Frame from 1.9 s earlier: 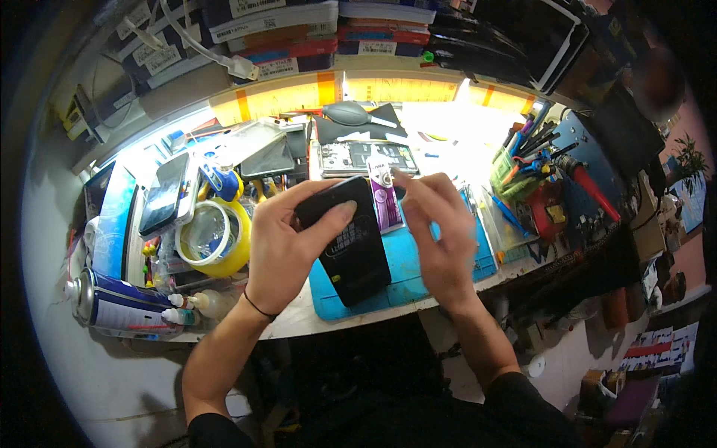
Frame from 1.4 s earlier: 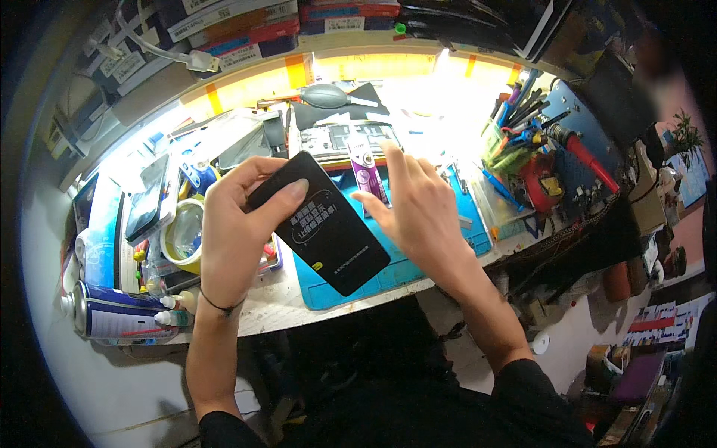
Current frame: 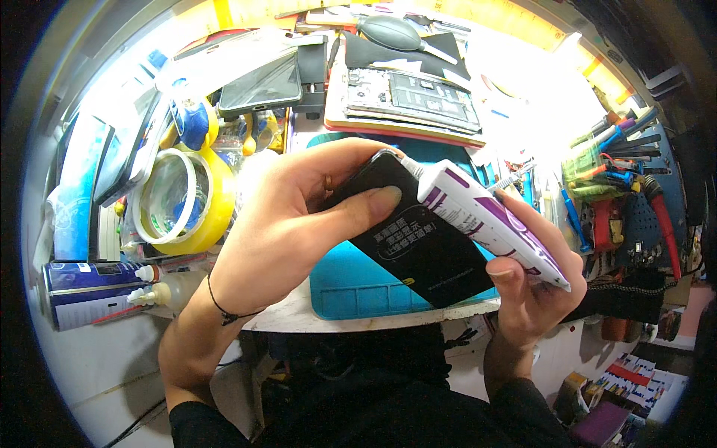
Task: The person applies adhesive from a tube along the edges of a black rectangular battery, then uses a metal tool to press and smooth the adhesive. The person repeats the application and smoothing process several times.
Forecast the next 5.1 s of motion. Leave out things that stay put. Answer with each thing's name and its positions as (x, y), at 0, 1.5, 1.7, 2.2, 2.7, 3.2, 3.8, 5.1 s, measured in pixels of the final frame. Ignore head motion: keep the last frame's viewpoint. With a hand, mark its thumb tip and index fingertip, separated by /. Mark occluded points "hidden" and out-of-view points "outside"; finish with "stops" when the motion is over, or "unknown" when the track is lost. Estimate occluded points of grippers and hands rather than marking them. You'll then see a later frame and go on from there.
white and purple adhesive tube: (488, 222) (496, 232) (496, 235) (502, 246) (495, 248) (495, 257) (499, 275) (510, 293)
right hand: (474, 273)/(505, 191) (477, 273)/(519, 204) (476, 272)/(515, 206) (478, 278)/(523, 214) (470, 278)/(513, 215) (473, 283)/(513, 228) (475, 303)/(515, 246) (483, 318)/(526, 271)

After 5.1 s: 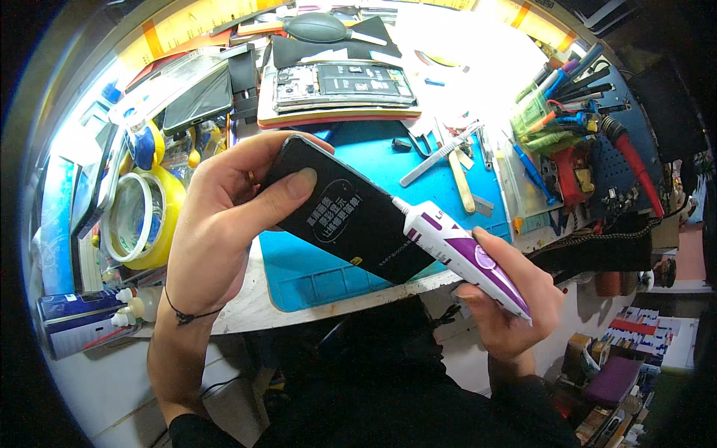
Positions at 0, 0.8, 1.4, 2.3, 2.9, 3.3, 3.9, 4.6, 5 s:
black smartphone with printed screen film: (350, 215) (352, 214) (348, 214) (349, 217) (349, 218) (340, 210) (296, 250) (293, 254) (294, 255)
white and purple adhesive tube: (465, 255) (462, 253) (475, 268) (489, 281) (501, 285) (483, 226) (453, 229) stops
left hand: (307, 179)/(318, 147) (307, 182)/(319, 147) (306, 181)/(317, 148) (298, 175)/(312, 149) (294, 176)/(305, 143) (281, 168)/(294, 136) (258, 264)/(242, 222) (264, 273)/(251, 232) (267, 271)/(254, 230)
right hand: (444, 287)/(480, 230) (443, 282)/(475, 229) (460, 289)/(487, 242) (475, 300)/(499, 263) (485, 305)/(513, 266) (485, 251)/(503, 200) (323, 289)/(273, 256) (293, 289)/(225, 268) (302, 281)/(237, 259)

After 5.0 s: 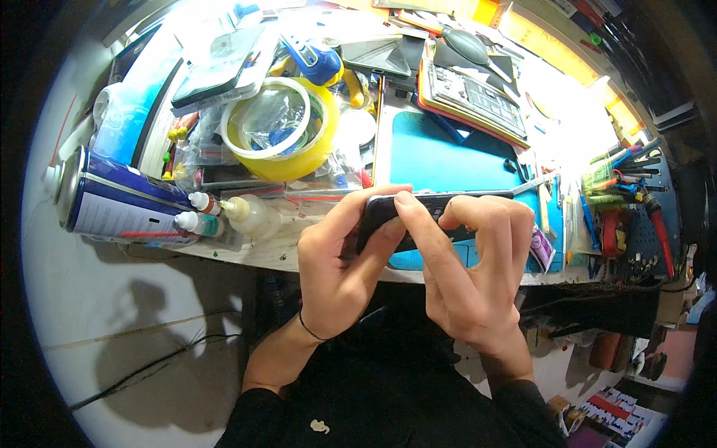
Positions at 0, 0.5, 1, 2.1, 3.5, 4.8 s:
left hand: (396, 223)/(402, 182) (390, 224)/(397, 187) (388, 222)/(393, 186) (386, 218)/(386, 185) (384, 218)/(385, 189) (372, 215)/(369, 181)
right hand: (431, 240)/(400, 197) (428, 243)/(402, 201) (422, 249)/(395, 204) (467, 242)/(453, 197) (486, 243)/(485, 200) (479, 238)/(470, 198)

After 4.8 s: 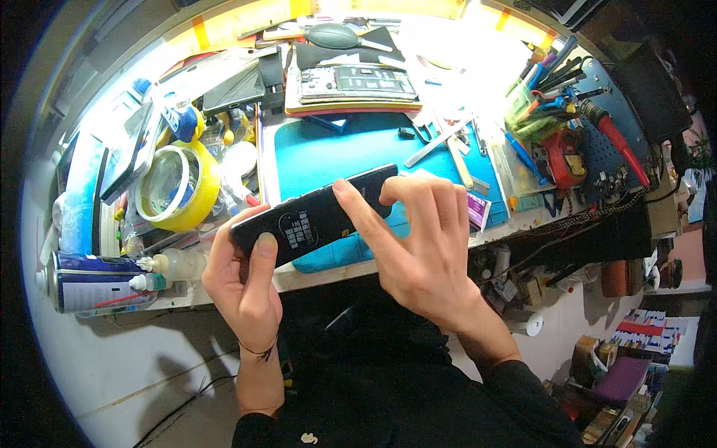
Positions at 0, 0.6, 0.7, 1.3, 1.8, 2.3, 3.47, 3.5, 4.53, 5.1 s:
black smartphone with printed screen film: (316, 220) (316, 219) (315, 220) (331, 244) (355, 256) (366, 226) (346, 259) stops
white and purple adhesive tube: (470, 206) (470, 206) (470, 206) (470, 206) (470, 206) (470, 206) (471, 184) (467, 184) (458, 189) (465, 181)
left hand: (264, 234)/(256, 205) (265, 237)/(259, 208) (265, 238)/(259, 208) (254, 255)/(255, 217) (348, 268)/(341, 214) (397, 236)/(403, 206) (380, 237)/(368, 244) (381, 238)/(370, 245) stops
right hand: (381, 221)/(344, 186) (404, 212)/(384, 175) (416, 205)/(398, 169) (398, 230)/(383, 207) (411, 242)/(402, 227) (404, 229)/(396, 207) (518, 181)/(482, 171) (512, 179)/(479, 169) (489, 176)/(473, 174) (491, 161)/(475, 170)

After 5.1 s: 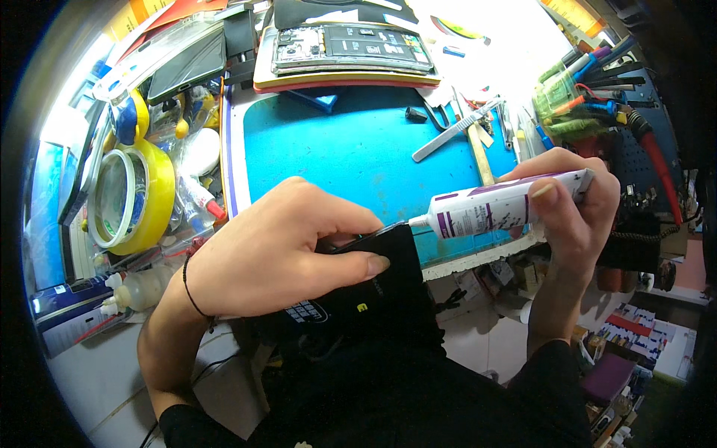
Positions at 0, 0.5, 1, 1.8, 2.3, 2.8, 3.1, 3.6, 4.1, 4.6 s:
white and purple adhesive tube: (501, 207) (500, 210) (508, 205) (488, 220) (488, 220) (487, 221) (486, 219) (489, 220) (491, 223) (493, 226)
left hand: (378, 266)/(365, 258) (376, 267)/(369, 259) (376, 268)/(369, 262) (379, 255)/(363, 255) (377, 252)/(328, 260) (377, 252)/(341, 256) stops
right hand: (540, 183)/(505, 178) (544, 186)/(506, 175) (560, 193)/(513, 178) (533, 210)/(496, 192) (530, 207)/(495, 197) (532, 211)/(495, 195) (533, 210)/(493, 196) (534, 209)/(495, 199) (532, 210)/(497, 201) (527, 208)/(499, 205)

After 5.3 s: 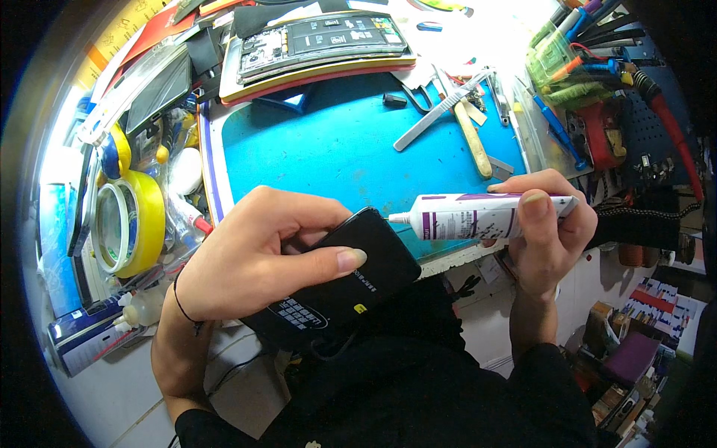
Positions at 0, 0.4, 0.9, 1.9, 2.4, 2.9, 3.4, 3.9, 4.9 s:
black smartphone with printed screen film: (328, 281) (323, 267) (291, 215) (281, 213) (282, 215) stops
white and purple adhesive tube: (486, 216) (457, 186) (418, 228) stops
left hand: (359, 258)/(339, 254) (342, 254)/(331, 240) (303, 210)/(282, 178) (299, 224)/(285, 177) (296, 226)/(282, 175) (295, 231)/(278, 173) (295, 229)/(283, 176) (292, 227)/(283, 173) (267, 228)/(273, 180)
right hand: (530, 193)/(496, 188) (466, 206)/(483, 144) (426, 216)/(403, 168) (345, 218)/(257, 198) (336, 225)/(248, 215) (335, 231)/(248, 215) (347, 221)/(249, 193) (390, 200)/(264, 169) (387, 206)/(289, 159)

